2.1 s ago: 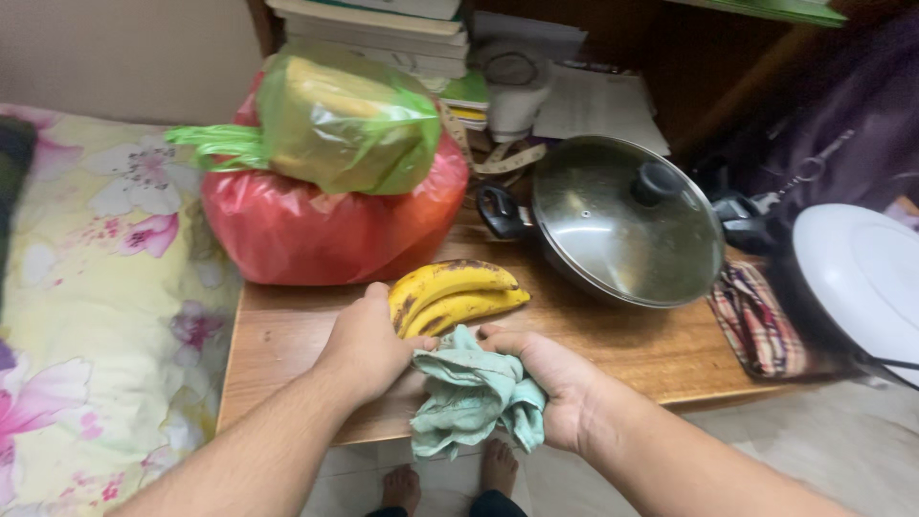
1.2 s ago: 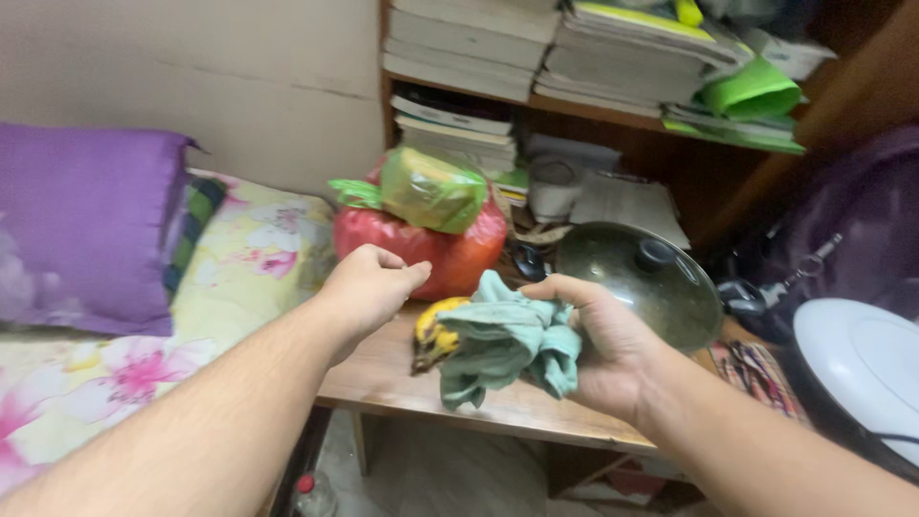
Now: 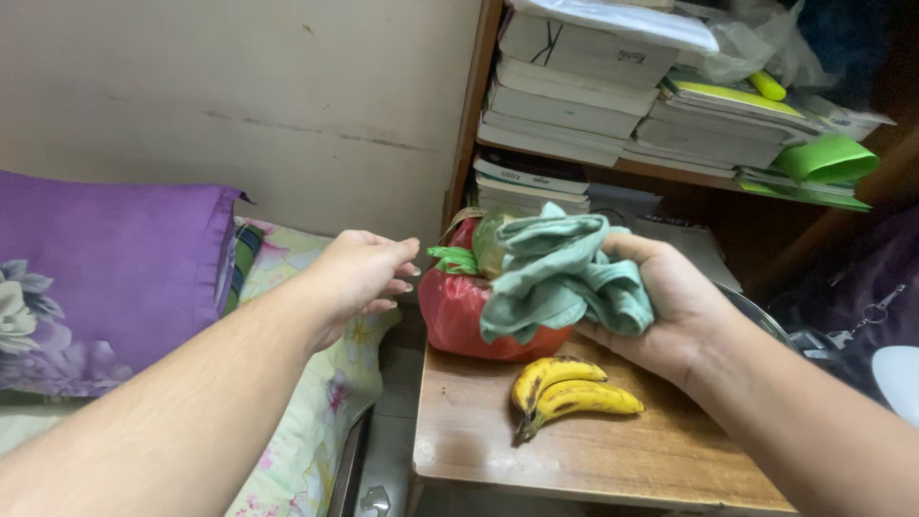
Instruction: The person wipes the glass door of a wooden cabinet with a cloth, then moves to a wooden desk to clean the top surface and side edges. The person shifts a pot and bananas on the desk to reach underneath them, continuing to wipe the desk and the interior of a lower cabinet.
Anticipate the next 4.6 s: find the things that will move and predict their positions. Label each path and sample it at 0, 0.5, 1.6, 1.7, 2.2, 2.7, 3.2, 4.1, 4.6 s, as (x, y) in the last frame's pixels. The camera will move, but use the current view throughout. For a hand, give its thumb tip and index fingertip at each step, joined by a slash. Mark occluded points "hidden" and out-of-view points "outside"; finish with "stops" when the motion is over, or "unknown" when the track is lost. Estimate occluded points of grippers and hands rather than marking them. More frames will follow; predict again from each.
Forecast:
light green cloth: (563, 276) (525, 216) (465, 97) (452, 89) (437, 37) (453, 15) (470, 18) (462, 78) (463, 65)
left hand: (411, 242)/(411, 261) (385, 215)/(385, 236) (423, 110)/(442, 127) (414, 93)/(437, 106) (414, 22)/(416, 21) (470, 22)/(460, 27) outside (461, 62)/(455, 67) (467, 49)/(464, 53)
right hand: (592, 238)/(563, 238) (548, 179)/(523, 184) (454, 100)/(448, 80) (449, 101)/(438, 68) (454, 50)/(422, 4) (482, 66)/(464, 15) (480, 1)/outside outside outside

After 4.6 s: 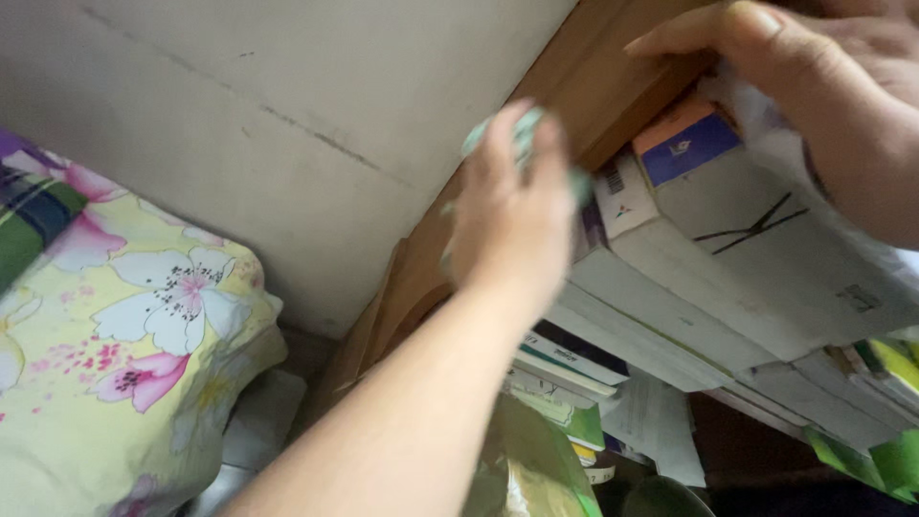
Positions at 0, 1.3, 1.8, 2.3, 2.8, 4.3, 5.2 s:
light green cloth: (520, 144) (630, 77) (458, 204) (519, 115) (535, 75) (508, 159) outside
left hand: (548, 131)/(524, 114) (652, 29)/outside (476, 188)/(449, 179) (536, 87)/(520, 83) (551, 57)/(535, 42) (512, 114)/(507, 141) outside

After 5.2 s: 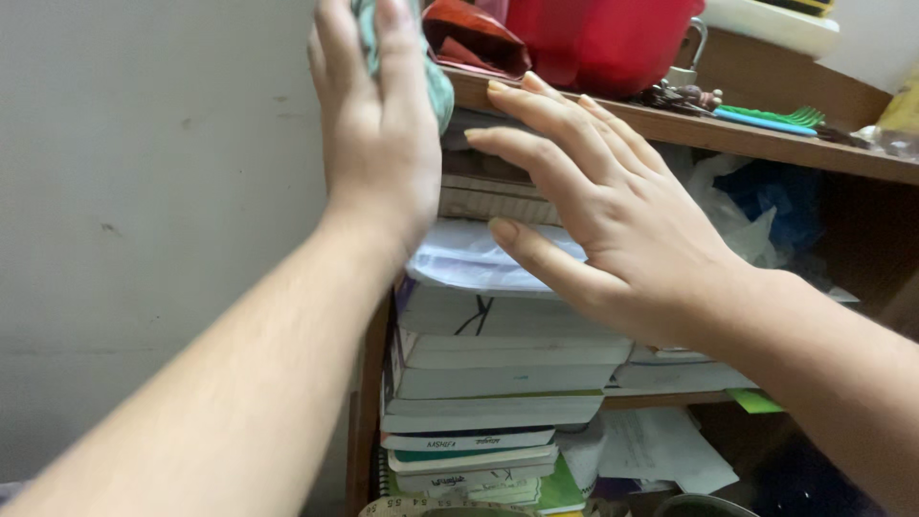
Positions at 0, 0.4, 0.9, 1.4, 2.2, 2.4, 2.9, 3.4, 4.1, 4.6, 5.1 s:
light green cloth: (409, 65) (397, 24) (525, 72) (519, 54) outside outside (368, 41) (348, 118) outside outside (412, 18)
left hand: (399, 23)/outside (492, 77)/outside (603, 183)/(637, 72) (571, 177)/(607, 64) outside outside outside outside outside (444, 5)/outside (461, 22)/outside
right hand: (504, 233)/(479, 136) (569, 208)/(550, 109) (681, 205)/(658, 107) (692, 210)/(637, 126) (531, 75)/(480, 12) (520, 60)/(469, 34) (513, 45)/(458, 47) (494, 70)/(462, 58) (483, 83)/(459, 71) (496, 83)/(471, 72) (534, 128)/(499, 63)

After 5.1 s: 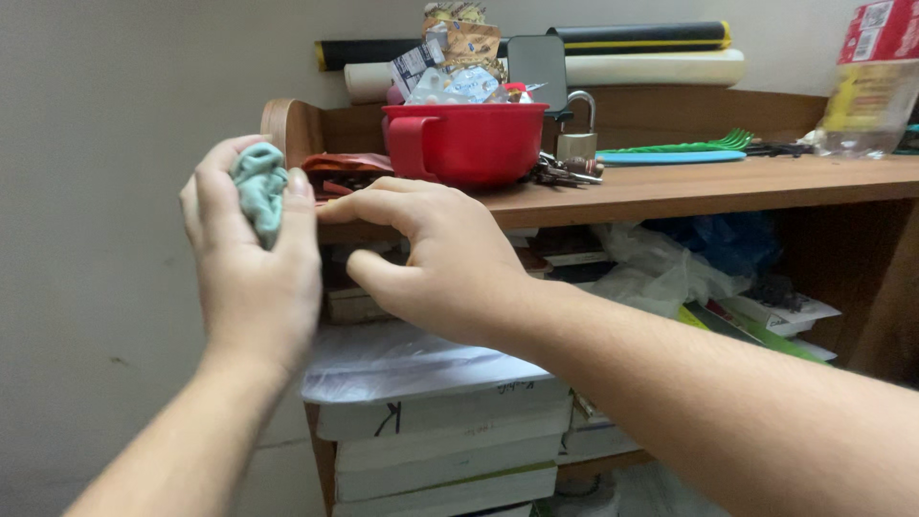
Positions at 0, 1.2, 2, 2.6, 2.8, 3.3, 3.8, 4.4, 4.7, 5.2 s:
light green cloth: (260, 190) (528, 198) (853, 196) (680, 321) (489, 386) outside outside outside outside outside
left hand: (302, 182)/(261, 144) (694, 214)/(625, 166) outside (632, 251)/(610, 273) (373, 285)/(404, 318) outside outside outside outside outside
right hand: (359, 261)/(327, 213) (750, 245)/(707, 199) outside/(892, 206) (713, 243)/(640, 267) (516, 359)/(473, 337) outside outside outside outside outside

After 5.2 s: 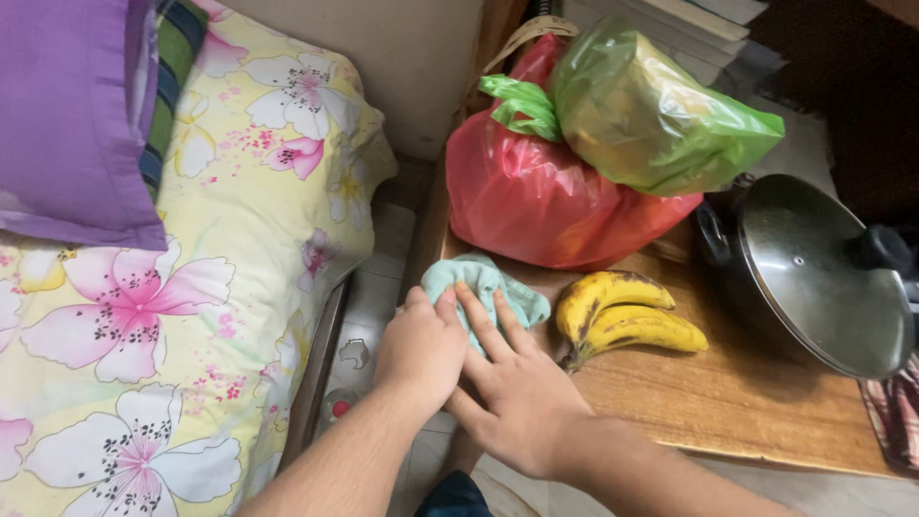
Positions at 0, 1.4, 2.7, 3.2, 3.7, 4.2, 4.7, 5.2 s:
light green cloth: (481, 294) (548, 406) (719, 478) (657, 420) (588, 430) (641, 455) (648, 445) (717, 456)
bunch of yellow bananas: (623, 314) (623, 314) (674, 330) (649, 338) (657, 344) (657, 344) (638, 336) (558, 322)
left hand: (445, 293)/(429, 304) (524, 417)/(512, 421) (653, 388)/(590, 307) (570, 362)/(540, 302) (543, 390)/(521, 380) (611, 383)/(579, 341) (587, 361)/(571, 305) (520, 356)/(500, 288)
right hand: (446, 393)/(433, 323) (619, 492)/(540, 471) (784, 495)/(739, 486) (764, 446)/(733, 427) (622, 447)/(637, 424) (647, 469)/(645, 421) (668, 477)/(647, 414) (740, 483)/(726, 422)

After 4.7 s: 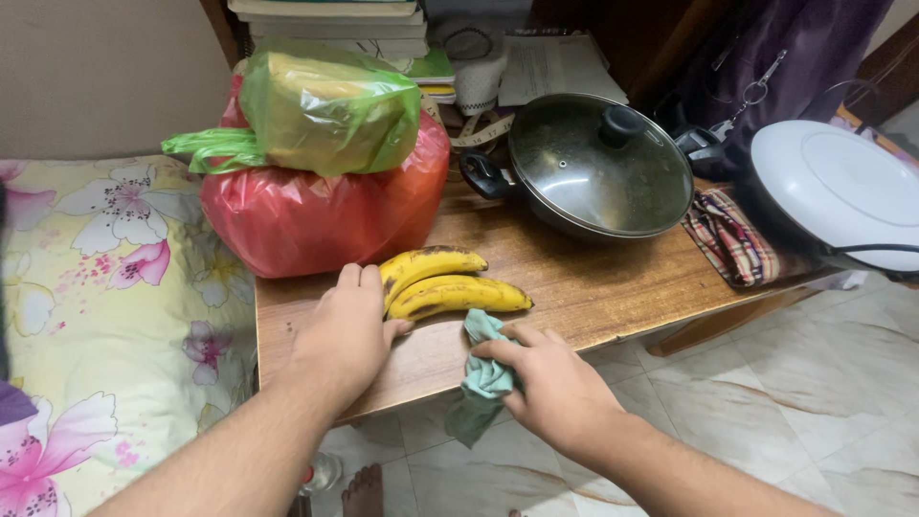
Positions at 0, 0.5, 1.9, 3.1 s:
light green cloth: (484, 373) (563, 353) (719, 312) (669, 309)
bunch of yellow bananas: (445, 286) (380, 306) (339, 291) (339, 291)
left hand: (405, 328)/(375, 287) (336, 352)/(300, 301) (561, 410)/(527, 334) (595, 360)/(603, 306)
right hand: (508, 393)/(476, 348) (588, 367)/(561, 322) (749, 317)/(747, 260) (665, 337)/(679, 303)

